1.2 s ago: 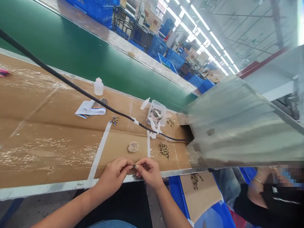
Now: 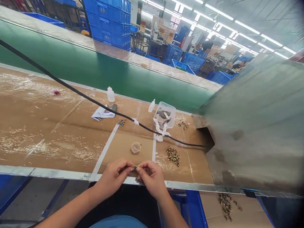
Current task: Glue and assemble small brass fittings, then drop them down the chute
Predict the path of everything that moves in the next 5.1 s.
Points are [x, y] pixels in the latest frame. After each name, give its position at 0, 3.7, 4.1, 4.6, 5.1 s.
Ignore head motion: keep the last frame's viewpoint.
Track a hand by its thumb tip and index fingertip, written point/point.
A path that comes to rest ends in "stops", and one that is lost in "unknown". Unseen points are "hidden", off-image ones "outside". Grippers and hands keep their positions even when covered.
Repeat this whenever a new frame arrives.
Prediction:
small blue-tipped brass insert: hidden [125, 142] [138, 165] [134, 164] [131, 161]
left hand: [132, 167]/[135, 170] [125, 145]/[126, 141] [127, 167]/[130, 164] [129, 169]/[136, 162] [129, 162]/[133, 160]
right hand: [138, 168]/[138, 171] [204, 181]/[203, 180] [139, 167]/[139, 165] [134, 165]/[134, 171] [143, 160]/[142, 161]

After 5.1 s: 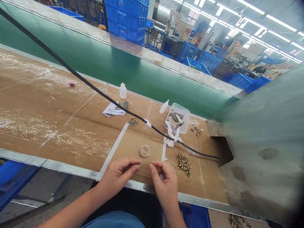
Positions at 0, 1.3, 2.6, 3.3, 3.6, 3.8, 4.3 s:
thin wooden glue stick: [148, 154] [144, 158] [147, 157] [148, 157] [144, 159] [143, 159] [151, 153]
small blue-tipped brass insert: [140, 165] [137, 159] stops
left hand: [137, 166]/[141, 164] [135, 161]/[140, 157] stops
right hand: [152, 166]/[151, 166] [154, 160]/[152, 164] [158, 159]/[156, 161] [159, 158]/[157, 162] [154, 160]/[152, 165] [153, 161]/[151, 164] [159, 156]/[157, 158]

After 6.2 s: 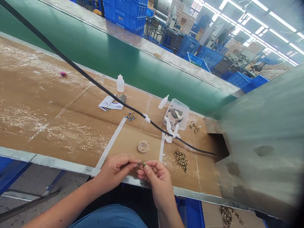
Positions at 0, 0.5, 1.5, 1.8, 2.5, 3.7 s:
left hand: [135, 165]/[140, 165] [135, 165]/[140, 165] [135, 168]/[139, 171] stops
right hand: [146, 165]/[144, 166] [143, 168]/[142, 170] [143, 170]/[142, 174] stops

